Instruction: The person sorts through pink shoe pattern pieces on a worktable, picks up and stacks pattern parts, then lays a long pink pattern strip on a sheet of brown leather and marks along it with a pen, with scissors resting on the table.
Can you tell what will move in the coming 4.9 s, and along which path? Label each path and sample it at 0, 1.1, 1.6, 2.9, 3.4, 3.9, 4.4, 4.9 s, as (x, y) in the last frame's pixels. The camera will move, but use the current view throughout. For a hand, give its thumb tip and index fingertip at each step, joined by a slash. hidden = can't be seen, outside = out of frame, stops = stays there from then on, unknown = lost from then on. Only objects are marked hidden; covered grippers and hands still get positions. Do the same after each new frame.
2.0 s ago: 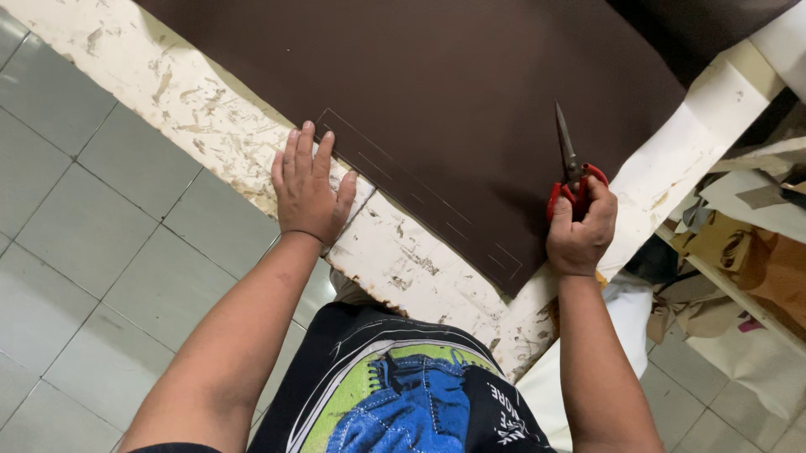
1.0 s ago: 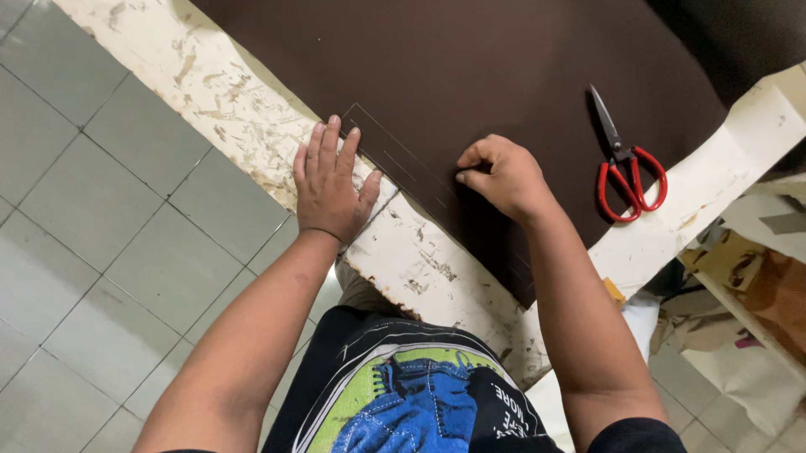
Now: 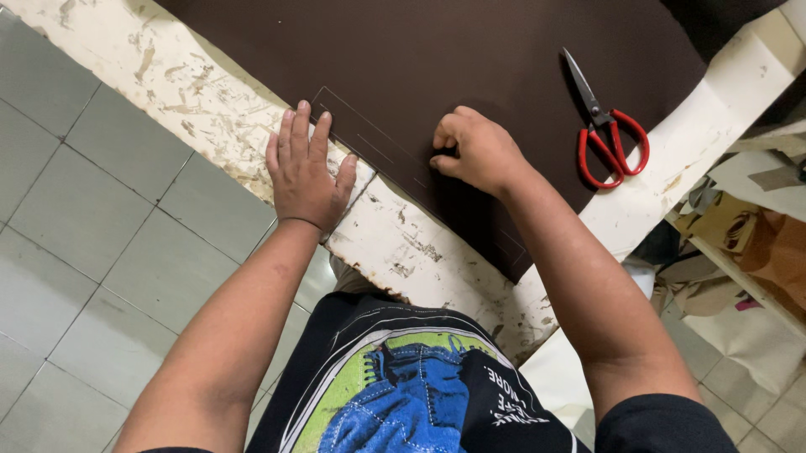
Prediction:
left hand: (351, 160)/(324, 115) (357, 157)/(329, 111) (280, 168)/(278, 134) outside outside outside outside outside
right hand: (434, 165)/(441, 148) (441, 185)/(436, 160) (393, 133)/(406, 107) outside outside outside outside outside

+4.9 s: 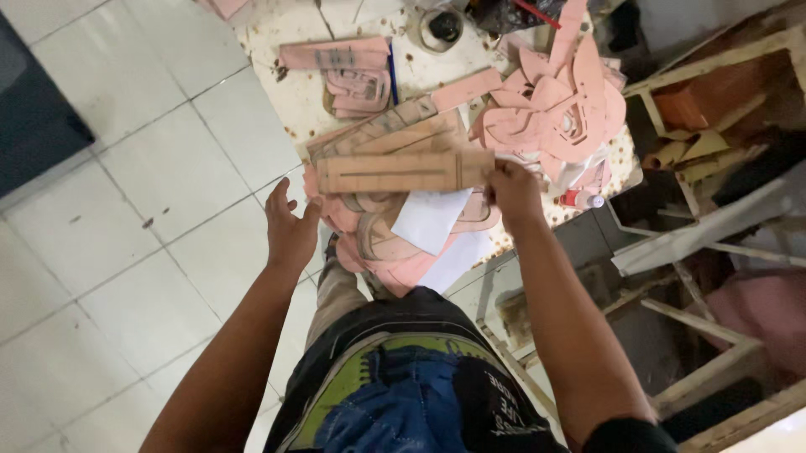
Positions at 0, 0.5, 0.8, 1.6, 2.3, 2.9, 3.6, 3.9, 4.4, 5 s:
tan slotted rectangular pattern: (384, 174) (393, 173) (414, 171) (383, 148) (365, 131) (368, 128) (337, 112) (277, 46) outside outside
long tan slotted pattern strips: (409, 136) (409, 136) (409, 136) (409, 136) (409, 136) (409, 136) (374, 117) (317, 36) outside outside
brown sole patterns with white note: (426, 220) (426, 220) (426, 220) (440, 233) (420, 207) (407, 199) (346, 155) (290, 77) (332, 81) outside
left hand: (321, 201)/(287, 176) (346, 191)/(334, 148) (364, 202)/(361, 146) (355, 169)/(340, 123) (335, 144)/(336, 122) (348, 159)/(334, 146) (323, 146)/(320, 126) (270, 84)/(273, 75) (254, 14)/(264, 13) (264, 16)/(263, 1)
right hand: (480, 166)/(477, 161) (493, 188)/(507, 168) (481, 224)/(500, 217) (460, 227)/(486, 208) (430, 215)/(433, 204) (418, 216)/(413, 205) (360, 213)/(365, 199) (321, 165)/(319, 155) (372, 171)/(367, 171) (336, 110)/(363, 110)

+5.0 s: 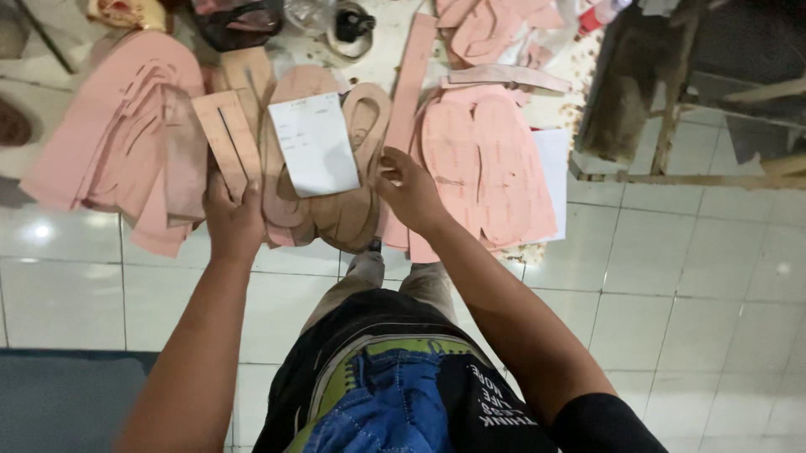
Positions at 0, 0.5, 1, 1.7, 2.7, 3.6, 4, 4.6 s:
long tan slotted pattern strips: (256, 107) (248, 74) stops
brown sole patterns with white note: (317, 151) (319, 93) stops
pair of pink insole patterns: (481, 170) (479, 176) (322, 168) (259, 151) stops
pink U-shaped upper pattern: hidden (491, 99) (477, 137) (384, 177) (327, 162) (312, 163) (297, 159) (314, 171)
pink U-shaped upper pattern: hidden hidden hidden (463, 136) (463, 136) (465, 153) (576, 107) (360, 164)
pink U-shaped upper pattern: hidden hidden hidden hidden hidden hidden (596, 133) (434, 167)
small pink notched pattern pieces: hidden hidden (498, 177) (498, 177) (547, 143) (524, 118) stops
left hand: (254, 173)/(238, 164) (399, 219)/(386, 203) (306, 191)/(290, 188) (361, 220)/(386, 223) (318, 233)/(331, 225) (295, 218)/(308, 213) (278, 218)/(302, 209) (327, 238)/(343, 231)
right hand: (369, 173)/(380, 149) (489, 202)/(529, 177) (484, 214)/(527, 188) (436, 253)/(457, 218) (539, 155)/(542, 153) (501, 204)/(503, 196) (600, 178)/(613, 173) (487, 218)/(482, 213)

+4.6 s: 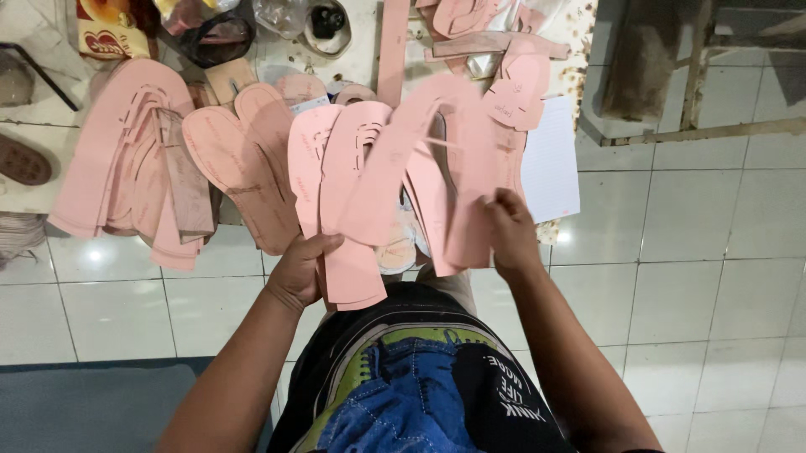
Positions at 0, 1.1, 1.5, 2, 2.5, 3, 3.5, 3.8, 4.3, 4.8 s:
pink U-shaped upper pattern: (315, 170) (295, 156) (324, 150) (318, 129) stops
pink U-shaped upper pattern: (355, 157) (328, 157) (349, 136) (347, 95) stops
pink U-shaped upper pattern: (435, 151) (381, 157) (398, 138) (402, 116) stops
pink V-shaped pattern marked 39: hidden hidden outside outside outside outside (451, 128) (430, 133) (405, 175) (405, 175)
left hand: (334, 234)/(350, 226) (316, 210)/(343, 193) (376, 205)/(376, 190) (383, 201)/(346, 169) (397, 168)/(373, 122) (395, 167)/(373, 125) (397, 167)/(372, 128) (395, 166)/(372, 126) (396, 159)/(373, 119) (398, 154)/(370, 116)
right hand: (494, 197)/(490, 192) (441, 204)/(442, 194) (492, 40)/outside outside outside (535, 10)/outside (511, 146)/(507, 136) (491, 162)/(484, 153) (462, 10)/outside (463, 81)/(461, 44)

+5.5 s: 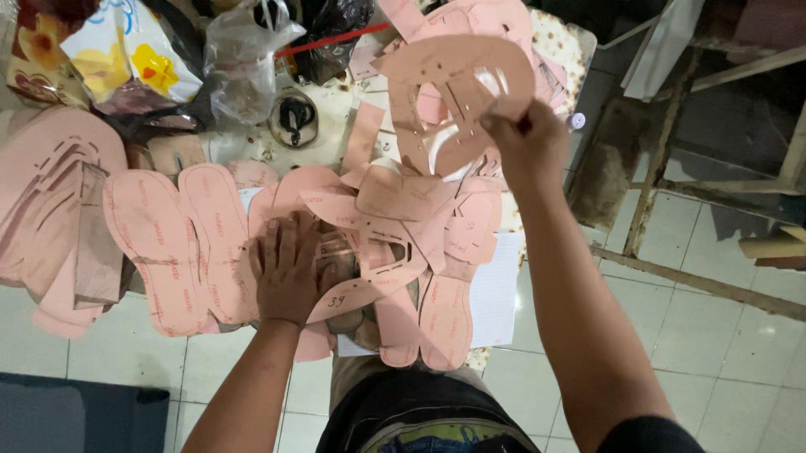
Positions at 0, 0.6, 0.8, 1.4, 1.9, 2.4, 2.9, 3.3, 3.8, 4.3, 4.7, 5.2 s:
thin pale pen: hidden hidden hidden (400, 135) (405, 144) hidden hidden hidden hidden (482, 148) hidden hidden
rounded pink slotted upper pattern: (456, 98) (382, 234) (386, 255) stops
white cloth scrap: (498, 139) (498, 139) (491, 91) (391, 174) (375, 188) (364, 203) (381, 202) stops
small pink slotted tab: hidden hidden hidden (497, 159) (497, 159) (497, 159) (481, 165) (493, 174) (497, 162) stops
long straight pink pattern strip: (403, 18) (403, 18) (403, 18) (403, 18) (403, 18) (403, 18) (403, 18) (403, 18) (435, 57) (499, 40) (513, 28) (506, 28)
bunch of pink pattern pieces: hidden (471, 47) (471, 47) (471, 47) (471, 47) (471, 47) (471, 47) (471, 47) (471, 47) (471, 47) (471, 47) (455, 56)
left hand: (338, 257)/(318, 213) (337, 254)/(307, 208) (338, 256)/(310, 213) (345, 261)/(314, 213) (341, 259)/(311, 213) (323, 269)/(308, 237) stops
right hand: (489, 120)/(505, 115) (417, 297)/(403, 251) (432, 157)/(460, 92) (399, 201)/(399, 196) (404, 143)/(411, 128) (389, 192)/(400, 165) (484, 146)/(491, 144) (504, 147)/(503, 135) (425, 156)/(440, 135) (460, 134)/(470, 134) (473, 105)/(494, 98) (474, 102)/(488, 85)

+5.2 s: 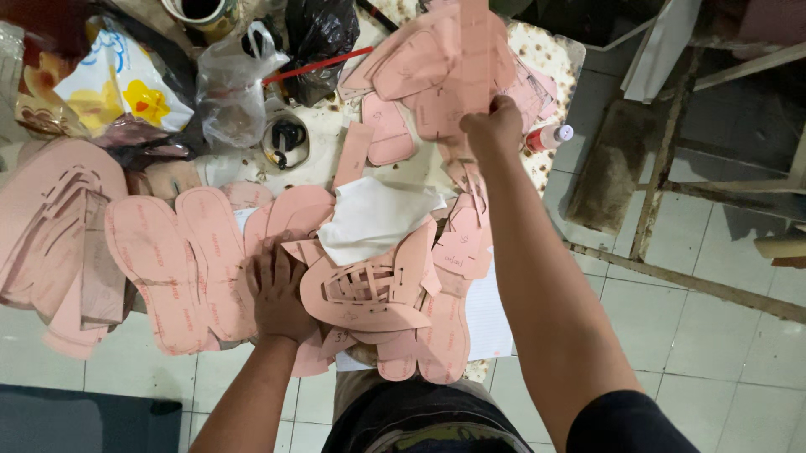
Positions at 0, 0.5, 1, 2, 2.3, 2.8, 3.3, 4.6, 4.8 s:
long straight pink pattern strip: (475, 50) (313, 61) (500, 87) outside outside outside outside outside outside
bunch of pink pattern pieces: (438, 73) (379, 120) (430, 99) (430, 99) (430, 99) (430, 99) hidden hidden hidden
left hand: (323, 282)/(304, 256) (321, 286)/(303, 251) (322, 287)/(303, 249) (309, 275)/(309, 241) (291, 289)/(289, 271) (645, 399)/(649, 393) outside outside outside
right hand: (466, 113)/(480, 96) (404, 181)/(409, 166) (441, 155)/(447, 149) (588, 448)/(574, 428) outside outside outside outside outside

